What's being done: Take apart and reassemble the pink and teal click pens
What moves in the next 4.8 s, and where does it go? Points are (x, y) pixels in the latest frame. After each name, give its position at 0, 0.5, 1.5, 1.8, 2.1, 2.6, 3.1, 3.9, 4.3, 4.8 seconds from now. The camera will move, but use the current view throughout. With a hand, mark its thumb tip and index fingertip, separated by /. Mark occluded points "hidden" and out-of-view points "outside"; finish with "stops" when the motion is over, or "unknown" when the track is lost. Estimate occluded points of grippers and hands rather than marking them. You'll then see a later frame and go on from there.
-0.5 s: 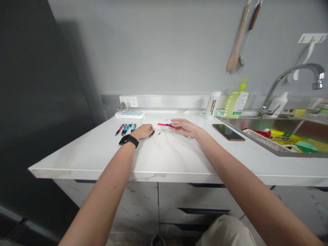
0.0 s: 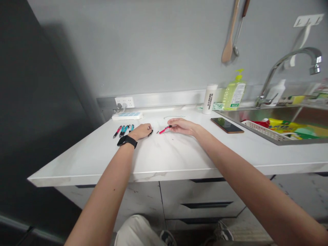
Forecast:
pink click pen barrel: (165, 129) (164, 122) (162, 127) (166, 124) (170, 122) (171, 126) (171, 130) (166, 122) (165, 128) (167, 126)

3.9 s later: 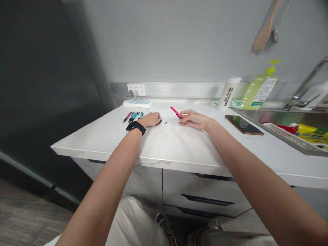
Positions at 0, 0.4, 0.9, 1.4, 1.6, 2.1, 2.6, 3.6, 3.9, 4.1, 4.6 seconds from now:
black pen grip tip: (159, 122) (159, 122) (159, 122) (159, 122) (159, 122) (159, 122) (159, 122) (159, 116) (160, 117) stops
small pen spring: (166, 122) (166, 122) (166, 122) (166, 122) (166, 122) (166, 122) (166, 122) (166, 117) (166, 116) (165, 114) hidden
right hand: (180, 122)/(181, 115) (179, 115)/(180, 114) (180, 115)/(181, 113) (182, 123)/(181, 114) (181, 122)/(182, 114) (182, 122)/(181, 113) (180, 116)/(179, 116) (167, 119)/(165, 120) (170, 115)/(166, 114) (169, 113)/(167, 111) (167, 115)/(165, 113)

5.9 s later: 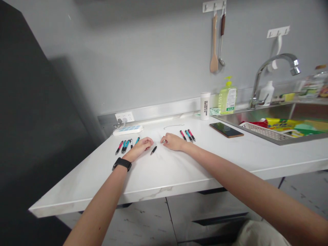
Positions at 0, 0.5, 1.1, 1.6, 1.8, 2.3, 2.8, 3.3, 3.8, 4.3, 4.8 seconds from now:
pink click pen barrel: hidden hidden (165, 139) (156, 138) (155, 138) (154, 139) (161, 133) (163, 141) (162, 144) stops
black pen grip tip: (154, 150) (154, 150) (154, 150) (154, 150) (154, 150) (154, 150) (154, 150) (154, 143) stops
white pen ink refill: hidden (156, 142) (152, 140) (149, 138) (149, 138) hidden hidden hidden (162, 142) (160, 132) (160, 132)
left hand: (152, 144)/(153, 144) (155, 145)/(156, 143) (153, 140)/(151, 141) (149, 138)/(147, 138) (149, 138)/(147, 138) (148, 137)/(148, 136) (155, 144)/(153, 141) (155, 145)/(155, 145) stops
right hand: (165, 144)/(161, 143) (156, 145)/(156, 143) (170, 140)/(170, 139) (162, 139)/(160, 140) (162, 140)/(159, 140) (160, 140)/(157, 140) (164, 136)/(161, 138) (166, 141)/(166, 141) (165, 141)/(166, 142) (161, 127)/(161, 128) (159, 132)/(160, 130)

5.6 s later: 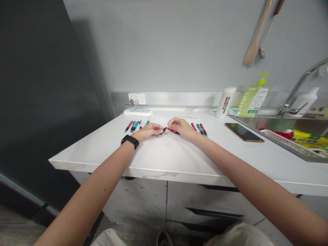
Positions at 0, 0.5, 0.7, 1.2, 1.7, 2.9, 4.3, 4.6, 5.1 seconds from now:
pink click pen barrel: (173, 131) (173, 131) (173, 131) (174, 122) stops
black pen grip tip: (164, 130) (163, 128) (160, 124) (157, 124) (159, 125) (166, 125) stops
white pen ink refill: (170, 123) (168, 122) (165, 117) (163, 120) (165, 121) hidden hidden hidden hidden
left hand: (166, 132)/(164, 134) (164, 131)/(163, 132) (162, 128)/(159, 127) (157, 128)/(158, 126) (158, 128)/(160, 127) (165, 131)/(163, 127) (163, 126)/(160, 124) (163, 128)/(158, 123) (163, 128)/(158, 123)
right hand: (168, 126)/(168, 126) (169, 125)/(167, 124) (174, 128)/(172, 124) (179, 122)/(175, 123) (180, 118)/(176, 119) (176, 116)/(178, 113) (175, 121)/(175, 115) (173, 120)/(176, 122) (173, 120)/(175, 122)

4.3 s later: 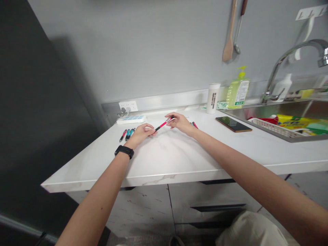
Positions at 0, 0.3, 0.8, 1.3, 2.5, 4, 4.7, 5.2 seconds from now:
pink click pen barrel: (165, 123) (164, 124) (165, 125) (165, 126) (164, 124) (171, 121) (171, 125) (173, 126)
black pen grip tip: (157, 128) (157, 129) (157, 129) (156, 129) (155, 127) (172, 133) (172, 136) (175, 136)
left hand: (157, 131)/(154, 129) (156, 133)/(152, 128) (156, 133)/(151, 128) (157, 133)/(151, 128) (154, 128)/(146, 126) (155, 129)/(151, 137) (158, 136)/(153, 137) (158, 135)/(153, 136)
right hand: (167, 124)/(166, 118) (165, 123)/(168, 124) (165, 123)/(168, 125) (165, 124)/(168, 125) (166, 124)/(166, 123) (168, 116)/(169, 110) (168, 120)/(167, 115) (168, 120)/(167, 116)

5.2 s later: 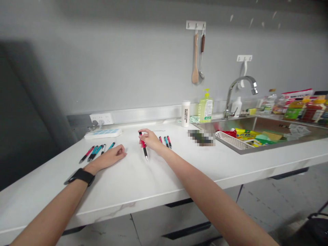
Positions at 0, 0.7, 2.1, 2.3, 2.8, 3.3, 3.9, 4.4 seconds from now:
pink click pen barrel: (143, 143) (141, 143) (156, 143) (155, 141) (157, 142) stops
black pen grip tip: (146, 154) (144, 153) (160, 147) stops
right hand: (138, 136)/(137, 132) (138, 137)/(137, 133) (165, 135)/(163, 134) (158, 142)/(157, 141) (160, 142)/(159, 139) (168, 137)/(168, 135) (163, 140)/(161, 137) (163, 140)/(162, 137)

